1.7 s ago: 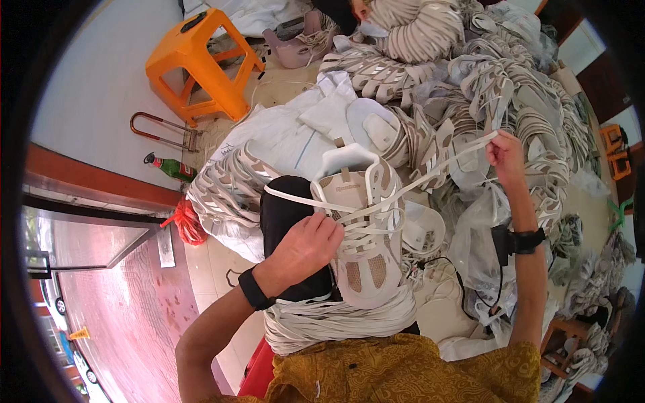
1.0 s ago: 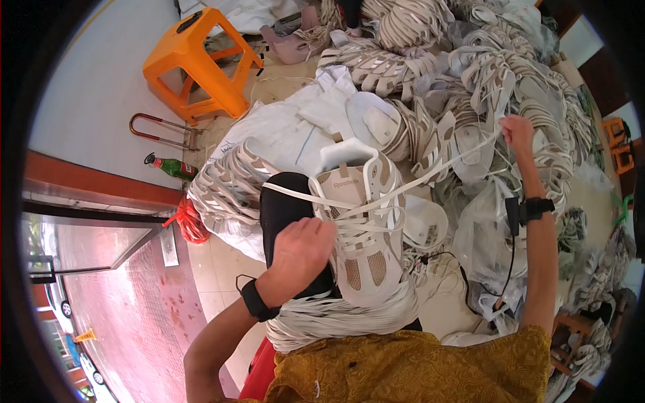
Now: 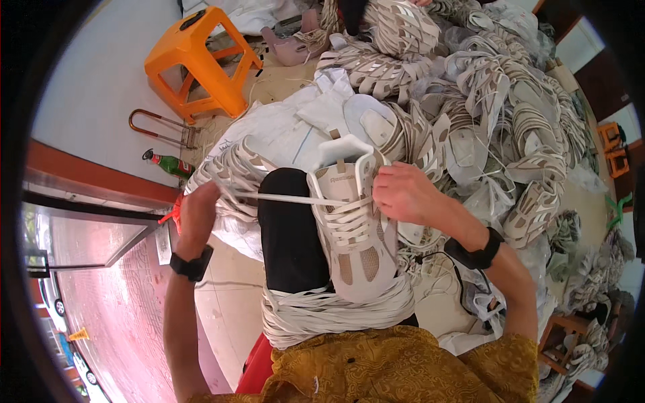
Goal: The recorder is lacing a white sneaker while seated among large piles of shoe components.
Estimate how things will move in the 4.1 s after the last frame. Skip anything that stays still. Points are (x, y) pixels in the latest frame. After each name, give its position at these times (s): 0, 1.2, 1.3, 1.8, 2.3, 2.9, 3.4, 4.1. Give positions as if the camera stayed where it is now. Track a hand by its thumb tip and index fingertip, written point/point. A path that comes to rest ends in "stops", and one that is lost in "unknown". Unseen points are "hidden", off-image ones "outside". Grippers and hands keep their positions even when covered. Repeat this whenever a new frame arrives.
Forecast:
flat white shoelace: (350, 213) (346, 225) (346, 221) (348, 223) (381, 221) (349, 221) stops
left hand: (216, 194)/(217, 191) (126, 111)/(142, 105) (107, 131)/(119, 125) (113, 201)/(115, 201) (82, 195)/(86, 199) (262, 192)/(273, 183) (334, 199)/(339, 188) (341, 189)/(341, 185)
right hand: (386, 205)/(386, 200) (338, 186)/(319, 168) (333, 181)/(319, 166) (570, 126)/(568, 114) (615, 215)/(613, 209) (364, 200)/(361, 195) (372, 209)/(373, 204) (368, 205)/(365, 200)

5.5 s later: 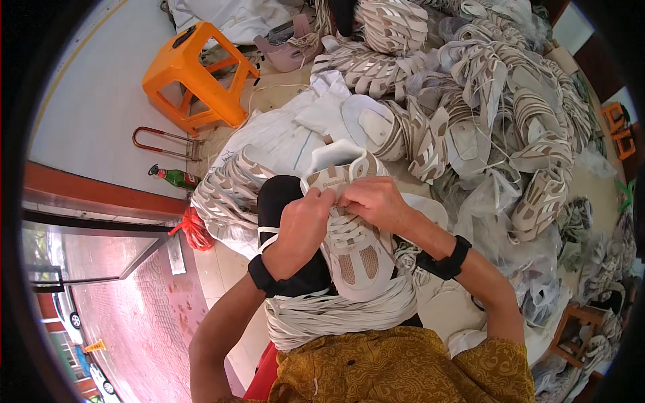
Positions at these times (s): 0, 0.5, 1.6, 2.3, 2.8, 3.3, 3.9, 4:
left hand: (321, 208)/(325, 201) (327, 211)/(331, 202) (326, 208)/(328, 202) (350, 237)/(350, 231) (328, 212)/(330, 207) (330, 207)/(331, 204) (336, 211)/(334, 207) (337, 211)/(336, 206)
right hand: (347, 206)/(350, 203) (350, 202)/(347, 193) (349, 202)/(334, 189) (374, 187)/(373, 185) (363, 204)/(365, 202) (351, 206)/(355, 206) (357, 208)/(360, 206) (359, 208)/(362, 206)

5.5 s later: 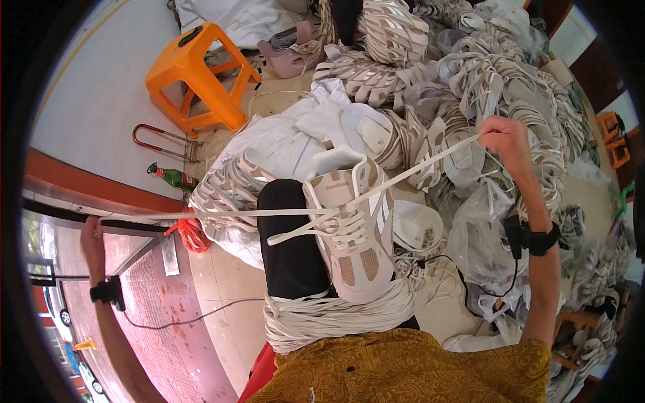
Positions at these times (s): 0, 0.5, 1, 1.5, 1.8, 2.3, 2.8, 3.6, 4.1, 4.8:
left hand: (96, 226)/(95, 223) (105, 240)/(104, 238) (241, 219)/(242, 206) (335, 219)/(329, 216) (333, 224)/(337, 214) (323, 225)/(331, 220) (322, 224)/(325, 215) (338, 218)/(333, 214) (323, 213)/(323, 208) (314, 216)/(320, 209)
right hand: (485, 138)/(486, 140) (541, 113)/(543, 119) (566, 137)/(569, 139) (551, 146)/(552, 146) (409, 193)/(394, 179) (354, 209)/(341, 208) (354, 208)/(355, 204) (354, 202)/(356, 198) (371, 206)/(370, 204) (361, 198)/(352, 196)

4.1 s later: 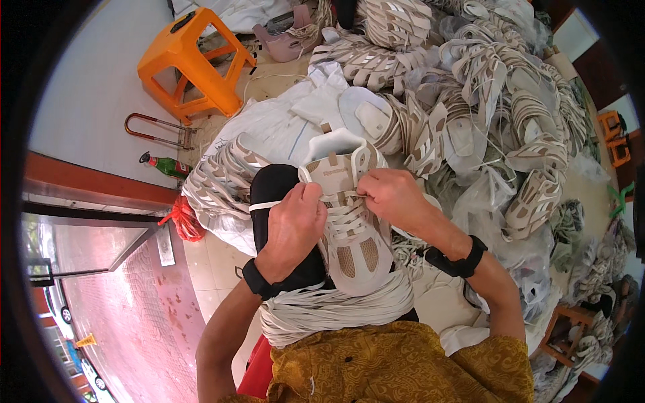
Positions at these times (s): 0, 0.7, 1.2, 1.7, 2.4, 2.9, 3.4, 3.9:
flat white shoelace: (345, 213) (340, 214) (348, 212) (350, 215) (357, 219) (350, 220) (346, 222) (341, 215)
left hand: (318, 201)/(318, 196) (309, 205)/(315, 197) (314, 207)/(323, 196) (332, 192)/(334, 184) (353, 198)/(356, 187) (351, 184)/(352, 177) (361, 192)/(364, 190) (322, 124)/(330, 138)
right hand: (369, 193)/(368, 191) (358, 185)/(349, 183) (388, 189)/(385, 185) (383, 196)/(382, 189) (375, 186)/(373, 176) (377, 181)/(374, 170) (380, 173)/(375, 157) (362, 202)/(368, 196)

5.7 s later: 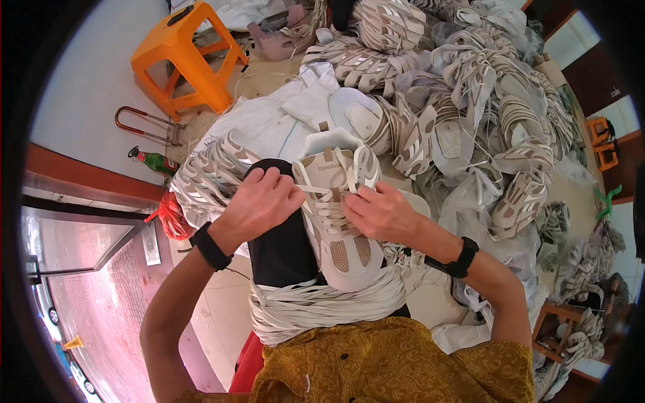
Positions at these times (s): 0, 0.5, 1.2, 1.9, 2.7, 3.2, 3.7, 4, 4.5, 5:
left hand: (285, 198)/(287, 198) (294, 200)/(300, 180) (261, 200)/(267, 188) (176, 163)/(188, 152) (85, 243)/(87, 237) (285, 183)/(285, 181) (307, 201)/(304, 198) (316, 210)/(316, 201) (310, 204)/(307, 207) (324, 182)/(323, 183)
right hand: (361, 216)/(360, 211) (361, 183)/(357, 167) (483, 157)/(485, 158) (467, 144)/(460, 133) (578, 162)/(574, 156) (366, 172)/(366, 172) (333, 206)/(332, 205) (337, 213)/(333, 212) (366, 190)/(364, 183) (367, 193)/(368, 190)

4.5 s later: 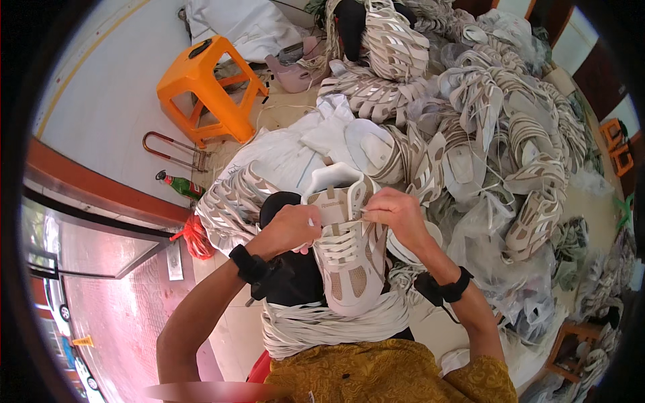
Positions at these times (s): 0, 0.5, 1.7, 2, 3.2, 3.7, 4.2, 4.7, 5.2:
white and beige sneaker upper: (347, 240) (348, 239) (345, 242) (346, 242) (358, 238) (358, 238) (358, 238) (361, 239) (354, 237)
flat white shoelace: (340, 241) (341, 239) (339, 246) (327, 233) (339, 226) (329, 230) (337, 228) (341, 242) (341, 235)
left hand: (317, 233)/(315, 235) (328, 213)/(328, 213) (346, 220)/(344, 218) (204, 191)/(214, 198) (136, 219)/(138, 213) (127, 226)/(129, 222) (243, 196)/(245, 191) (312, 224)/(314, 219) (316, 228)/(315, 221)
right hand: (367, 220)/(366, 213) (369, 222)/(371, 220) (363, 222)/(359, 211) (358, 225)/(346, 209) (561, 141)/(555, 140) (581, 143)/(577, 140) (417, 167)/(410, 162) (339, 234)/(341, 227) (371, 203)/(367, 203)

